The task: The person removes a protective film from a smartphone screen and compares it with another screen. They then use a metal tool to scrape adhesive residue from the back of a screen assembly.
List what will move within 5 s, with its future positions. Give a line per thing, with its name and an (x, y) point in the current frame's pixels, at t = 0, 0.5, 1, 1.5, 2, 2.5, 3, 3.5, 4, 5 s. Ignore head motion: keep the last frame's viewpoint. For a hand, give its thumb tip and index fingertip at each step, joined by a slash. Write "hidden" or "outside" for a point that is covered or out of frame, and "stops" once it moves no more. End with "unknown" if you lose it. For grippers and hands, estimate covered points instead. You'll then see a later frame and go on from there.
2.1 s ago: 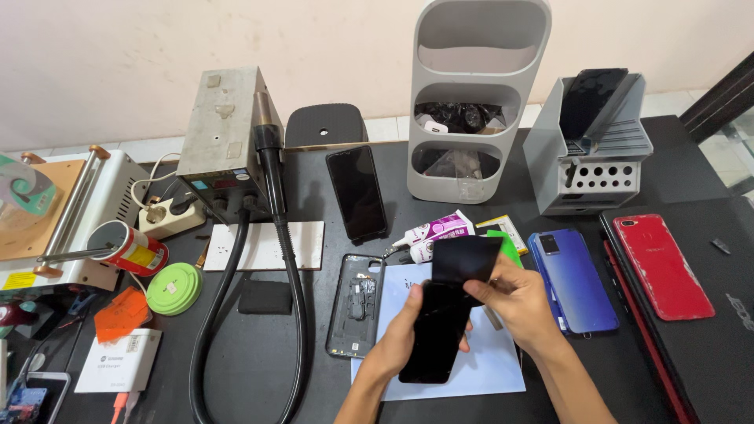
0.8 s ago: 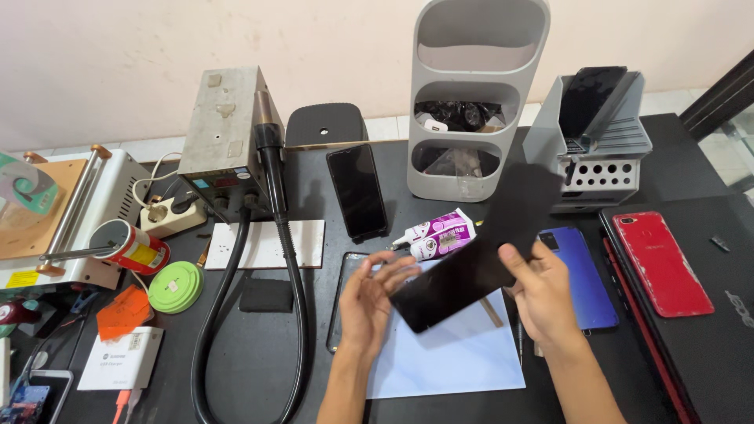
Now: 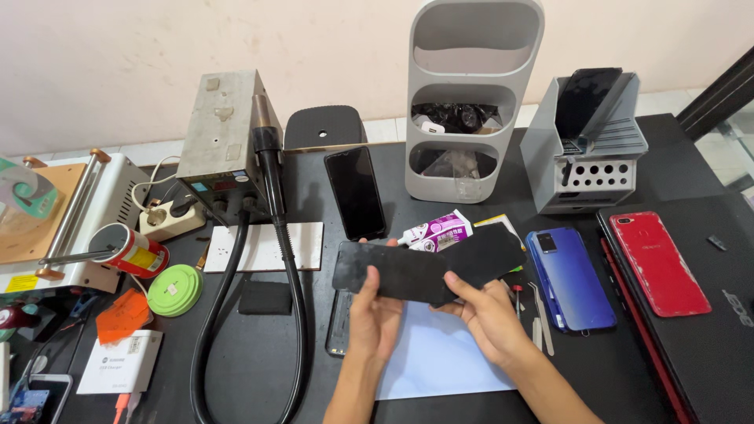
black smartphone with cracked screen: (392, 272) (381, 285) (378, 291) (378, 290) (378, 293) (381, 295) (384, 294) (391, 293) (395, 295) (398, 293)
thin black plastic film sheet: (474, 263) (478, 269) (474, 269) (471, 258) (478, 252) (473, 262) (472, 253) (477, 254) (476, 255) (484, 246)
left hand: (370, 268)/(367, 241) (349, 263)/(362, 249) (354, 260)/(366, 253) (353, 261)/(364, 251) (355, 262)/(366, 253) (364, 266)/(372, 255) (363, 264)/(374, 253) (374, 266)/(380, 254) (385, 270)/(388, 256) (379, 267)/(387, 253)
right hand: (453, 274)/(444, 267) (448, 285)/(440, 290) (455, 285)/(461, 304) (459, 281)/(460, 292) (449, 289)/(447, 295) (441, 293)/(442, 298) (453, 288)/(449, 292) (456, 286)/(455, 290) (452, 286)/(453, 291) (459, 277)/(455, 281)

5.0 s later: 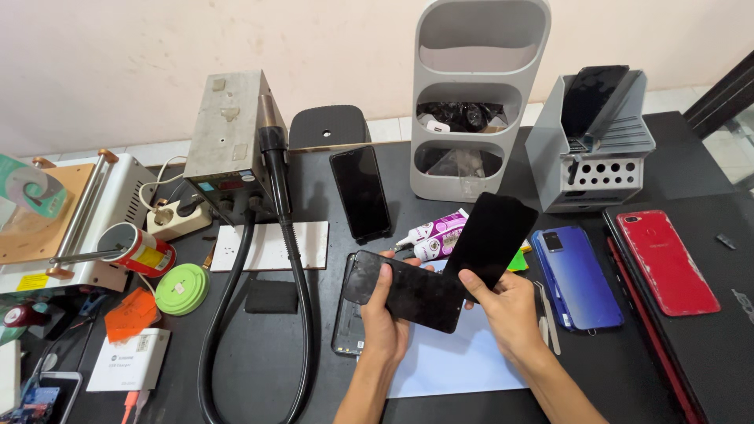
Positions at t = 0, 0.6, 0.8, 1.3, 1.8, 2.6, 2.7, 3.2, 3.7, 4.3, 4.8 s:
black smartphone with cracked screen: (403, 292) (410, 296) (409, 296) (413, 298) (416, 299) (404, 306) (406, 308) (406, 309) (421, 314) (428, 318) (429, 321)
thin black plastic film sheet: (489, 245) (480, 248) (481, 254) (484, 259) (483, 257) (475, 269) (475, 267) (469, 261) (475, 258) (483, 257) (486, 254)
left hand: (384, 266)/(392, 252) (397, 271)/(403, 255) (392, 269)/(401, 254) (400, 273)/(404, 258) (409, 276)/(411, 261) (343, 265)/(383, 238) (342, 262)/(389, 238) (342, 265)/(389, 242) (363, 267)/(404, 250) (371, 272)/(412, 253) (374, 272)/(415, 258)
right hand: (464, 276)/(460, 280) (460, 281)/(456, 278) (459, 280)/(457, 276) (459, 283)/(461, 278) (458, 281)/(458, 278) (443, 298)/(440, 290) (445, 296)/(445, 290) (435, 301)/(439, 296) (441, 295)/(436, 286) (443, 286)/(435, 278) (445, 286)/(446, 290)

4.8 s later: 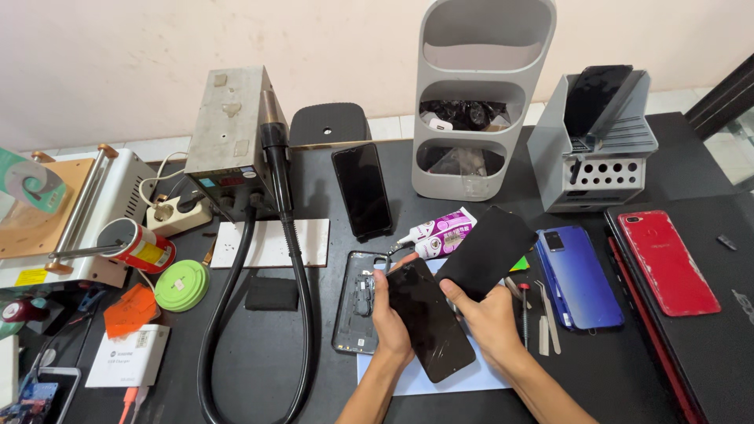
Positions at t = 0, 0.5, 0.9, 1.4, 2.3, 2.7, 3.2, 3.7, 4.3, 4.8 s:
black smartphone with cracked screen: (429, 319) (438, 324) (439, 325) (420, 314) (380, 294) (376, 293) (426, 264) (461, 263) (453, 299) (445, 293)
thin black plastic film sheet: (487, 253) (493, 250) (498, 252) (480, 253) (461, 268) (442, 284) (506, 233) (555, 219) (544, 225) (539, 233)
left hand: (375, 270)/(416, 256) (388, 272)/(430, 261) (388, 273)/(430, 259) (361, 266)/(404, 250) (313, 272)/(347, 243) (308, 280)/(337, 248) (378, 266)/(364, 240) (447, 302)/(424, 258) (477, 307)/(442, 266) (472, 307)/(419, 255)
right hand: (446, 285)/(447, 288) (452, 283)/(450, 278) (453, 280)/(453, 276) (446, 283)/(447, 284) (436, 299)/(441, 313) (425, 310)/(429, 331) (486, 258)/(475, 264) (521, 239)/(509, 246) (498, 255)/(495, 268) (490, 258)/(482, 273)

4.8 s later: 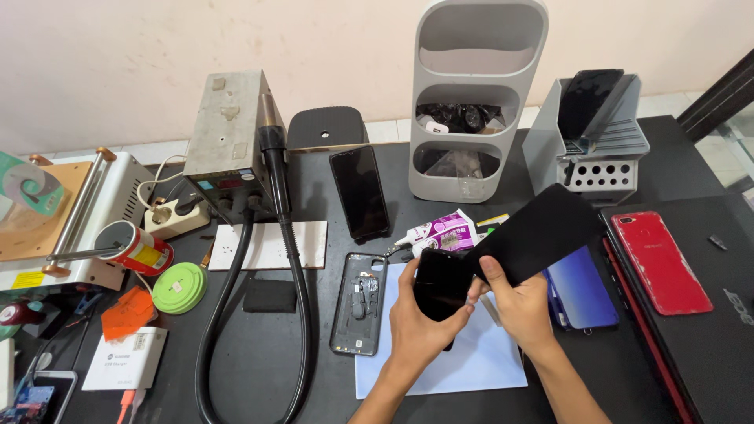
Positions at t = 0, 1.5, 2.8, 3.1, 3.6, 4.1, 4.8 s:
black smartphone with cracked screen: (442, 294) (436, 290) (429, 289) (427, 288) (427, 289) (421, 283) (412, 269)
thin black plastic film sheet: (535, 234) (506, 245) (491, 246) (499, 249) (485, 265) (477, 267) (464, 309)
left hand: (469, 308)/(416, 256) (468, 306)/(413, 252) (440, 283)/(405, 250) (433, 280)/(401, 252) (434, 283)/(404, 255) (428, 279)/(395, 252) (438, 293)/(380, 254)
right hand: (486, 259)/(479, 274) (472, 266)/(469, 279) (460, 278)/(455, 291) (462, 282)/(460, 290) (454, 297)/(455, 302) (448, 299)/(451, 304) (447, 299)/(444, 283)

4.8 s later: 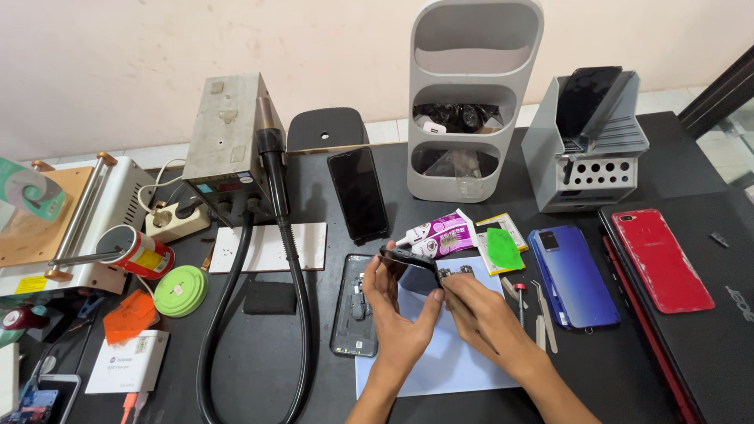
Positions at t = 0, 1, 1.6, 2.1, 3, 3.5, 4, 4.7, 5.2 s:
black smartphone with cracked screen: (412, 270) (426, 277) (399, 285) (415, 294) (398, 285) stops
thin black plastic film sheet: (464, 309) (487, 276) (472, 308) (484, 249) (488, 334) (471, 361) (504, 321) (464, 369) (453, 368)
left hand: (438, 293)/(379, 255) (438, 295)/(400, 263) (408, 285)/(366, 283) (396, 271)/(368, 265) (404, 285)/(367, 273) (407, 288)/(370, 279) (408, 289)/(373, 277) (412, 282)/(383, 274) (416, 283)/(387, 276)
right hand: (447, 299)/(444, 283) (455, 288)/(457, 284) (450, 307)/(453, 297) (481, 285)/(507, 248) (444, 308)/(444, 299) (441, 320)/(447, 307) (449, 312)/(454, 302) (442, 324)/(448, 305) (445, 324)/(447, 307)

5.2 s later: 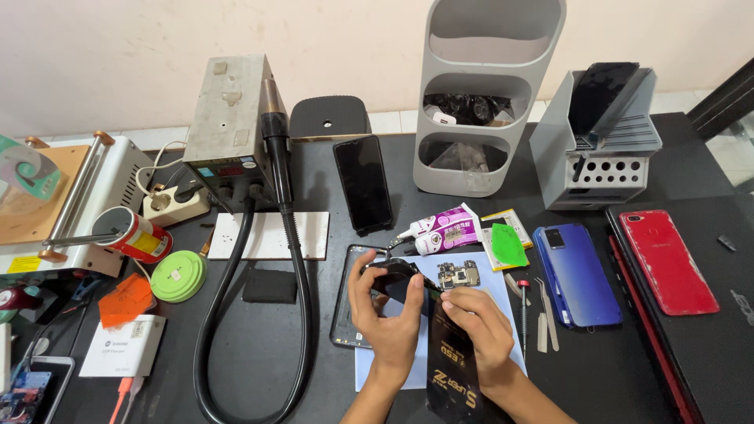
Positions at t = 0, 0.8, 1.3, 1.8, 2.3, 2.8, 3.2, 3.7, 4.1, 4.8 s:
black smartphone with cracked screen: (398, 280) (399, 279) (404, 282) (409, 285) (425, 291) (446, 295) (439, 308) (456, 321) (443, 335) (439, 346)
thin black plastic film sheet: (452, 363) (437, 363) (474, 320) (497, 315) (505, 309) (520, 258) (507, 244) (500, 252) (475, 254) (462, 257)
left hand: (418, 276)/(389, 268) (421, 279)/(389, 273) (420, 279)/(390, 270) (425, 285)/(385, 263) (430, 292)/(395, 261) (440, 292)/(401, 260) (441, 289)/(435, 253) (429, 278)/(463, 275) (428, 281)/(480, 315) (429, 283)/(474, 333)
right hand: (445, 318)/(448, 302) (443, 319)/(447, 301) (441, 302)/(451, 293) (441, 307)/(442, 295) (453, 303)/(458, 290) (470, 294)/(476, 280) (475, 284)/(474, 270) (487, 274)/(477, 277) (489, 280)/(471, 268) (472, 284)/(456, 274)

